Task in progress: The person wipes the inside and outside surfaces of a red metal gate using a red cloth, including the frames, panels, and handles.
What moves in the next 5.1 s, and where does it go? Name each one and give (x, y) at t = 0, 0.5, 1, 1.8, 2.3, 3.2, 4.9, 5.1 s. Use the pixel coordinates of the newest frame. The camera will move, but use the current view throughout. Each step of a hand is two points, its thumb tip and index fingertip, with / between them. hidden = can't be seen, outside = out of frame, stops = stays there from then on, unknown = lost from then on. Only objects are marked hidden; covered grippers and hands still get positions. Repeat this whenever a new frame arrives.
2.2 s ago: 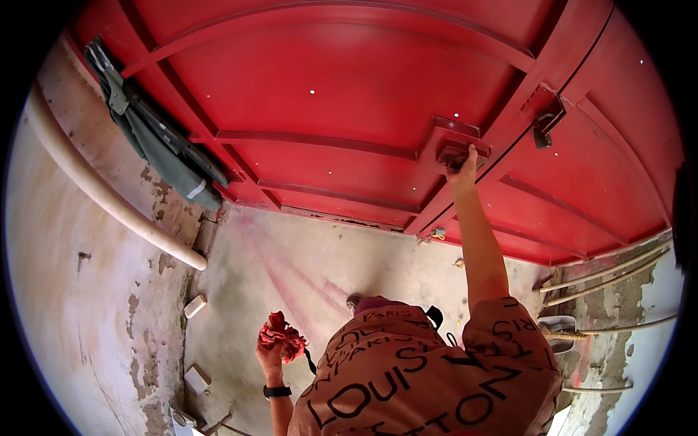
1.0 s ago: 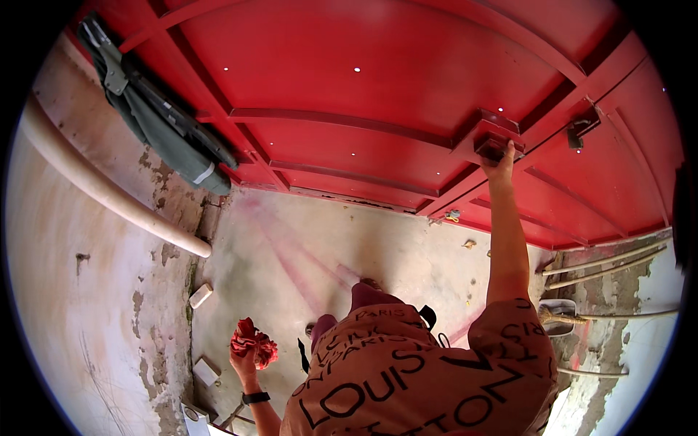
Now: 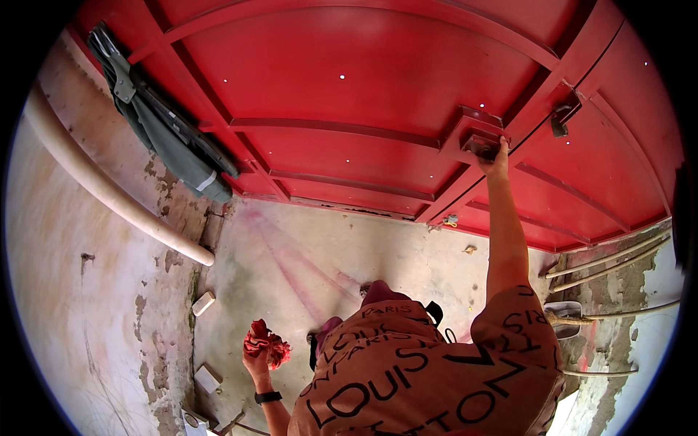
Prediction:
red patterned cloth: (267, 344) (261, 343) (249, 345) (229, 345) (246, 324) (221, 348) (223, 379) (221, 379)
red metal gate door: (354, 98) (362, 103) (362, 107) (370, 159) (339, 205) (232, 314) (190, 343) (191, 348)
left hand: (266, 347)/(252, 338) (258, 347)/(248, 336) (240, 345)/(238, 336) (220, 325)/(222, 322) (290, 355)/(292, 343) (252, 402)/(249, 388) (238, 404)/(232, 387) (238, 404)/(231, 385)
right hand: (502, 136)/(492, 137) (505, 133)/(491, 128) (516, 158)/(498, 147) (483, 312)/(486, 296) (391, 392)/(431, 382) (253, 392)/(259, 383) (249, 385)/(246, 372) (248, 385)/(242, 373)

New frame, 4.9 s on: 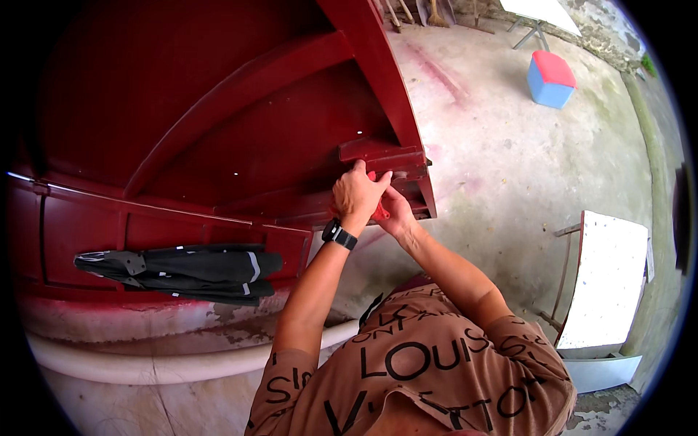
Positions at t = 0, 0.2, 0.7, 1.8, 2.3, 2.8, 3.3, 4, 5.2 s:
red patterned cloth: (377, 207) (376, 210) (378, 202) (377, 200) (376, 197) (374, 200) (385, 192) (405, 191) (182, 205)
red metal gate door: (245, 120) (246, 117) (243, 114) (243, 113) (239, 116) (236, 116) (254, 143) (271, 139) (135, 215)
left hand: (389, 175)/(365, 177) (390, 177)/(363, 179) (386, 174)/(363, 178) (382, 172)/(362, 177) (380, 169)/(363, 174) (378, 173)/(362, 177) (366, 181)/(353, 177) (378, 182)/(363, 181) (228, 218)/(176, 217)
right hand: (387, 182)/(368, 181) (386, 183)/(366, 182) (387, 182)/(369, 182) (382, 181)/(376, 185) (383, 179)/(368, 173) (388, 183)/(372, 181) (431, 158)/(418, 129) (424, 149)/(404, 114) (344, 171)/(350, 7)

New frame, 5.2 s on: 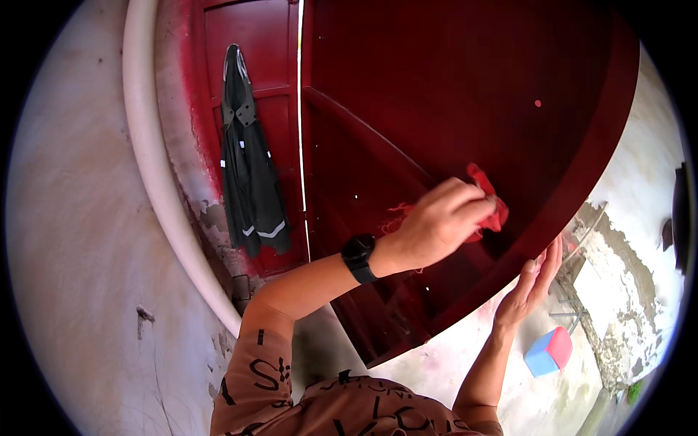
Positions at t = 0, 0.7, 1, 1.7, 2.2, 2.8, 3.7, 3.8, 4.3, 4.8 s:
red patterned cloth: (484, 205) (353, 156) (396, 182) (316, 140) (260, 306) (259, 400) (245, 428) (248, 431) outside (239, 435)
red metal gate door: (425, 153) (442, 167) (450, 159) (438, 165) (424, 172) (269, 176) (209, 267) (199, 275) (201, 272) (207, 213)
left hand: (477, 226)/(490, 208) (376, 124)/(377, 124) (418, 164)/(429, 168) (320, 111)/(317, 108) (250, 282)/(251, 277) (243, 385)/(240, 378) (236, 415)/(233, 409) (236, 419)/(233, 413) (243, 425)/(239, 422) (227, 429)/(225, 424)
right hand: (530, 258)/(557, 234) (465, 236)/(475, 219) (461, 234)/(479, 221) (446, 266)/(459, 236) (490, 302)/(494, 276) (361, 263)/(377, 224) (205, 270)/(203, 250) (192, 276)/(189, 243) (174, 263)/(180, 247) (148, 259)/(149, 245)

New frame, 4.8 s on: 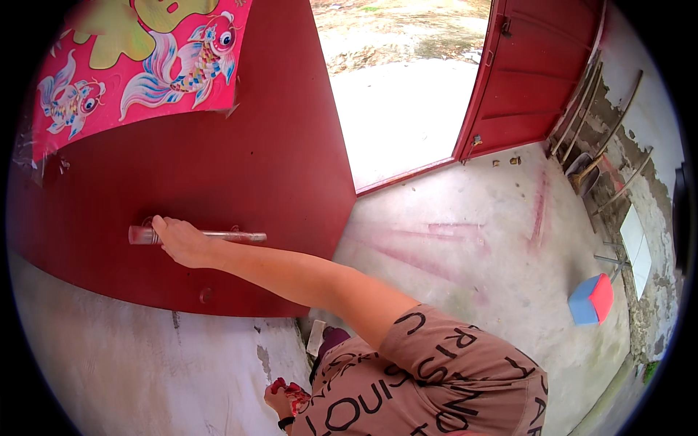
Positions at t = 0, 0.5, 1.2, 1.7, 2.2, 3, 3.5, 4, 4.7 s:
red patterned cloth: (292, 395) (297, 387) (291, 386) (295, 400) (286, 368) (419, 338) (529, 350) (592, 337) (630, 355)
red metal gate door: (229, 169) (227, 163) (245, 202) (246, 206) (313, 154) stops
left hand: (281, 390)/(279, 385) (284, 378)/(281, 373) (276, 377)/(271, 373) (279, 393)/(274, 389) (269, 358)/(265, 352) (418, 314)/(424, 315) (538, 326)/(541, 330) (597, 324)/(597, 326) (635, 344)/(635, 347)
right hand: (166, 245)/(163, 230) (169, 239)/(167, 225) (166, 230)/(167, 213) (167, 231)/(165, 216) (189, 252)/(181, 214) (440, 342)/(427, 338) (540, 358)/(534, 349) (565, 370)/(562, 365) (602, 403)/(603, 398)

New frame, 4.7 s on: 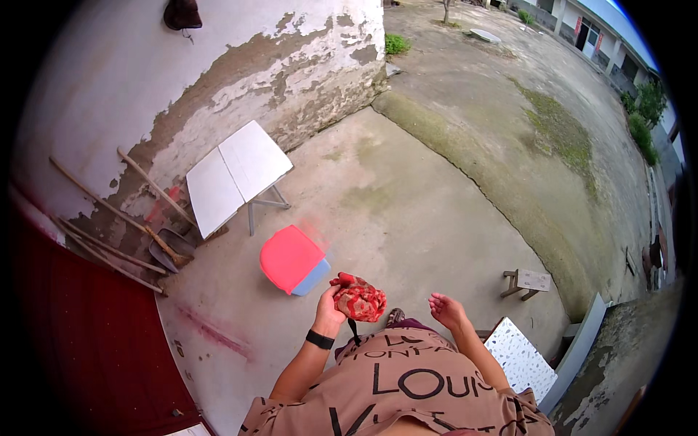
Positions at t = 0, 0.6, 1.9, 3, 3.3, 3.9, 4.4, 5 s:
red patterned cloth: (359, 299) (361, 155) (406, 50) (397, 23) (383, 21) (352, 18) (334, 23) (305, 24)
left hand: (338, 285)/(345, 280) (346, 145)/(351, 142) (397, 47)/(399, 47) (389, 23)/(390, 22) (376, 22)/(376, 21) (348, 18)/(347, 19) (331, 24)/(329, 25) (304, 24)/(302, 26)
right hand: (441, 297)/(433, 296) (437, 189)/(435, 194) (448, 78)/(448, 81) (424, 30)/(423, 32) (399, 33)/(398, 35) (381, 28)/(381, 30) (354, 28)/(355, 29) (316, 29)/(317, 31)

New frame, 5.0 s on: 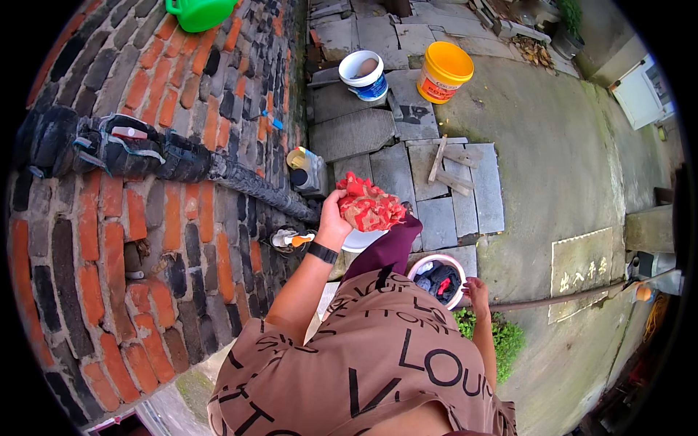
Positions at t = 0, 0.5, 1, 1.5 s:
red patterned cloth: (369, 205) (345, 177) (346, 185) (362, 211)
left hand: (345, 190)/(351, 184) (321, 169)/(327, 165) (342, 190)/(330, 189) (349, 229)/(349, 221)
right hand: (470, 280)/(466, 279) (491, 203)/(489, 205) (486, 137)/(482, 139) (405, 118)/(404, 123)

